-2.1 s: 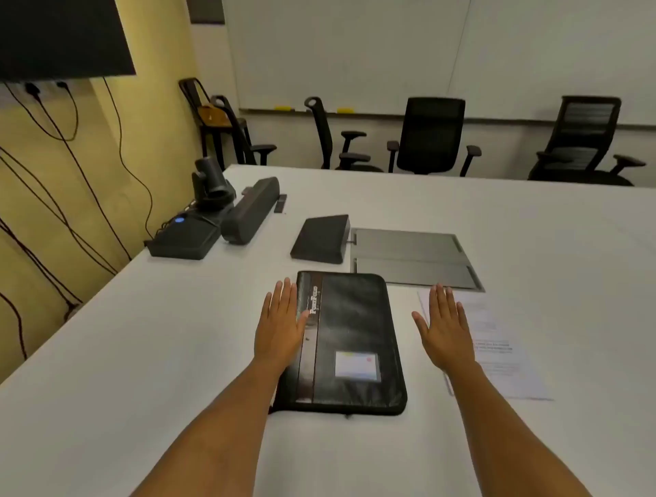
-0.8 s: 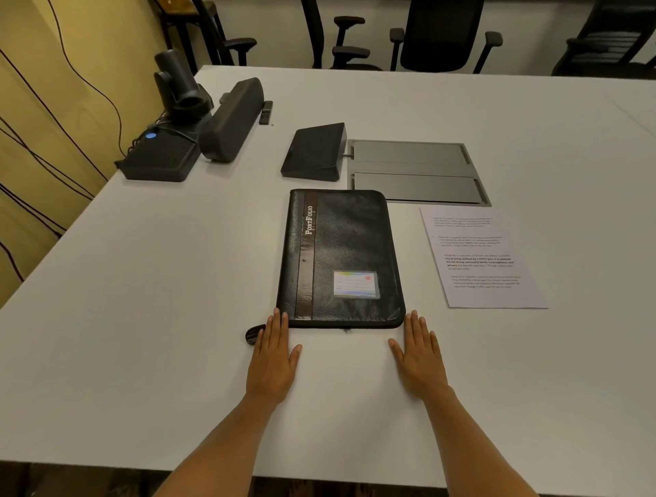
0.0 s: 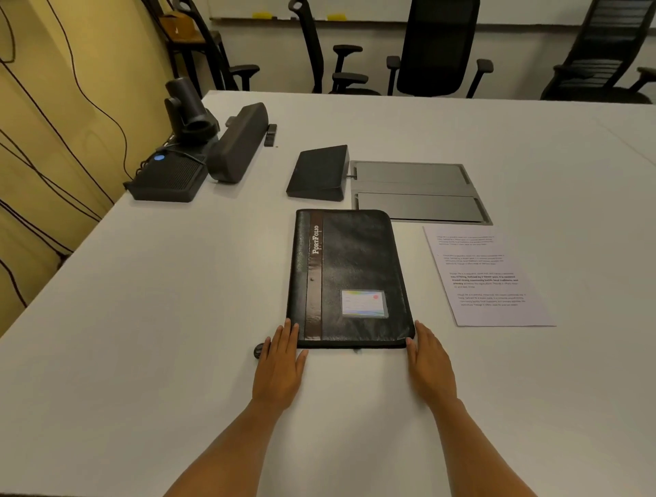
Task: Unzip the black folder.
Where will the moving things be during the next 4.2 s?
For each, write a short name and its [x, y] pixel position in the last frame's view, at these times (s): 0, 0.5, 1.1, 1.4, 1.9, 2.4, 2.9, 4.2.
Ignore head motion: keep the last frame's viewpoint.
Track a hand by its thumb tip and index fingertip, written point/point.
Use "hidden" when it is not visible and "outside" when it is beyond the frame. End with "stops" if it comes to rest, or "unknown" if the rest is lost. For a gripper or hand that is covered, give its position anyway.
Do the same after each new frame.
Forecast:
left hand: [301, 354]/[292, 320] [310, 300]/[301, 278] [318, 240]/[306, 224] [317, 223]/[304, 210] [313, 214]/[306, 208] [304, 216]/[298, 209] [304, 217]/[299, 210] [307, 219]/[304, 215]
right hand: [410, 339]/[418, 321] [382, 306]/[393, 285] [371, 243]/[376, 228] [355, 219]/[357, 208] [346, 212]/[347, 213] [309, 213]/[300, 212] [298, 212]/[296, 213] [314, 213]/[310, 216]

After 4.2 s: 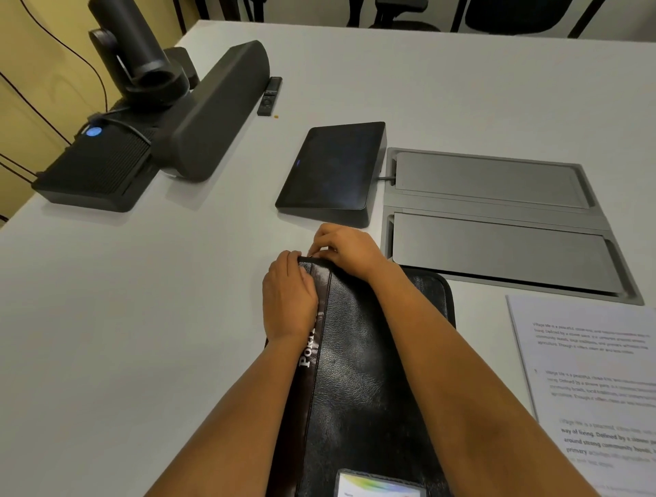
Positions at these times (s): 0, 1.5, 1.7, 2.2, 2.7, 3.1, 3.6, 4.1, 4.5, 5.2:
black zippered portfolio folder: [364, 400] [366, 400] [359, 399] [370, 398] [350, 399] [345, 401] [345, 410] [347, 418] [345, 423] [348, 432]
left hand: [301, 267]/[297, 256] [344, 262]/[338, 260] [393, 273]/[380, 261] [420, 279]/[400, 266] [468, 356]/[418, 301] [458, 374]/[420, 320] [470, 414]/[427, 342] [468, 448]/[434, 383] outside/[441, 421] outside
right hand: [315, 253]/[310, 255] [415, 262]/[407, 264] [415, 262]/[407, 263] [450, 276]/[441, 276] [455, 287]/[450, 287] [469, 313]/[461, 316] [471, 354]/[465, 353] [480, 405]/[472, 406] [480, 435]/[474, 430] outside

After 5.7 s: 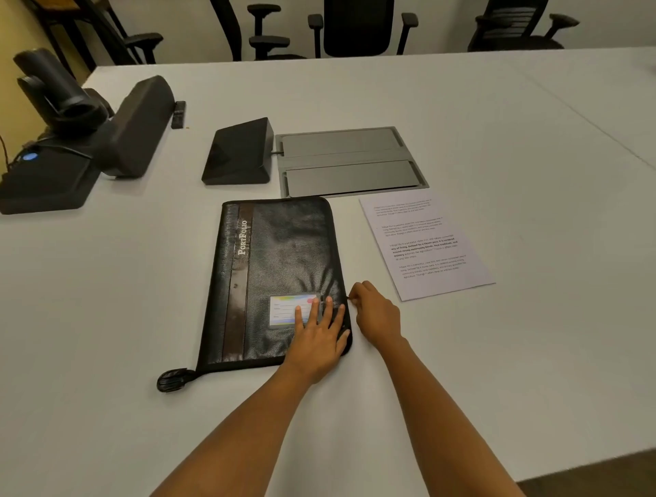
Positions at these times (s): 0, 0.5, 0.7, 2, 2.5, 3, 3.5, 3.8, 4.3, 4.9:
left hand: [345, 330]/[339, 300] [346, 337]/[339, 303] [344, 337]/[339, 304] [345, 350]/[325, 349] [343, 351]/[343, 369] [327, 364]/[324, 372] [329, 364]/[326, 366] [336, 358]/[332, 360] [353, 355]/[354, 334] [344, 332]/[347, 326]
right hand: [358, 298]/[354, 300] [353, 297]/[351, 300] [353, 294]/[350, 296] [350, 356]/[352, 357] [350, 368]/[347, 364] [343, 338]/[348, 340] [335, 365]/[341, 355] [336, 366]/[341, 359] [351, 364]/[344, 368] [335, 368]/[332, 365]

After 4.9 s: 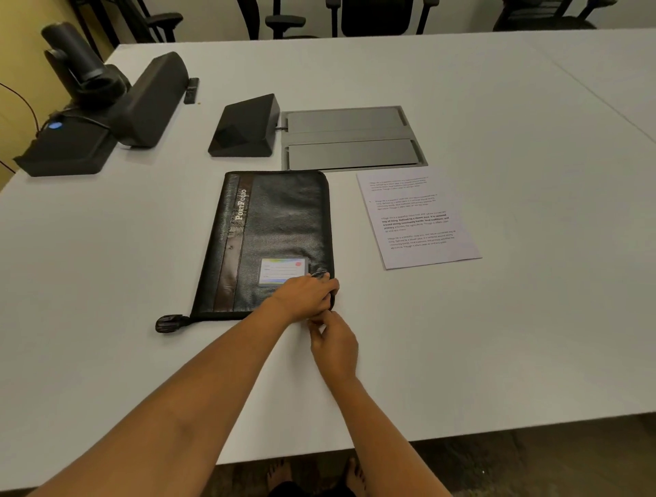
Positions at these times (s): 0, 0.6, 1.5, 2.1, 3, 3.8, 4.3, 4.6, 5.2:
left hand: [325, 291]/[330, 288] [317, 305]/[304, 307] [302, 315]/[301, 319] [299, 316]/[294, 320] [294, 317]/[289, 327] [297, 310]/[290, 315] [327, 293]/[340, 287] [331, 302]/[339, 289] [342, 265]/[345, 257]
right hand: [315, 322]/[313, 321] [313, 321]/[314, 316] [315, 304]/[317, 319] [310, 311]/[302, 284] [318, 325]/[305, 311] [294, 324]/[297, 317] [304, 310]/[307, 304] [312, 316]/[308, 312] [338, 304]/[334, 305]

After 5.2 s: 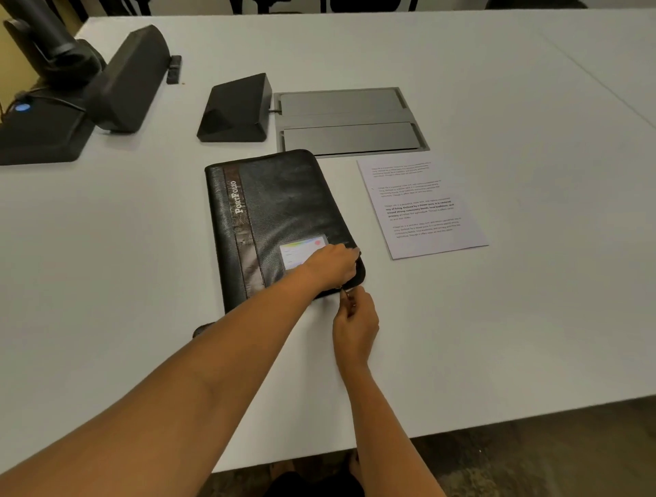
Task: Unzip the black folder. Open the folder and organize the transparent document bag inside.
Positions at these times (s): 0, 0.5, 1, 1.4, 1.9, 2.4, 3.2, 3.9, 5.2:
left hand: [349, 257]/[352, 248] [351, 254]/[350, 253] [351, 268]/[351, 257] [302, 293]/[289, 318] [289, 307]/[290, 311] [234, 320]/[233, 320] [182, 326]/[184, 331] [171, 308]/[169, 300] [253, 257]/[237, 234]
right hand: [347, 297]/[342, 299] [351, 293]/[345, 298] [308, 314]/[307, 317] [303, 311]/[302, 306] [325, 287]/[312, 264] [320, 289]/[309, 268] [313, 295]/[301, 272] [298, 297]/[298, 273] [342, 230]/[346, 239]

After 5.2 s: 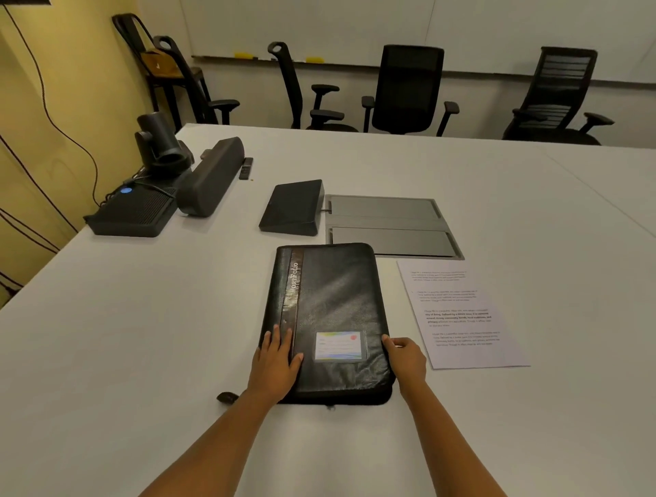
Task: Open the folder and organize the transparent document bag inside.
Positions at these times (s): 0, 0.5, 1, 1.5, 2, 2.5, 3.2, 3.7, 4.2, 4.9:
black zippered portfolio folder: [327, 316] [321, 320] [303, 321] [290, 321] [274, 322] [257, 321] [260, 321] [267, 299] [281, 272] [288, 290]
left hand: [301, 350]/[287, 324] [346, 247]/[323, 242] [286, 247]/[278, 224] [225, 249]/[211, 207] [208, 272]/[200, 246] [183, 317]/[175, 301] [160, 314]/[142, 306] [173, 237]/[167, 236] [262, 190]/[262, 192] [219, 288]/[202, 282]
right hand: [387, 334]/[388, 342] [337, 280]/[332, 280] [281, 312]/[284, 294] [346, 338]/[332, 308] [362, 350]/[355, 357] [349, 329]/[359, 312] [354, 303]/[364, 287] [364, 289]/[378, 276] [346, 231]/[357, 226] [357, 277]/[363, 262]

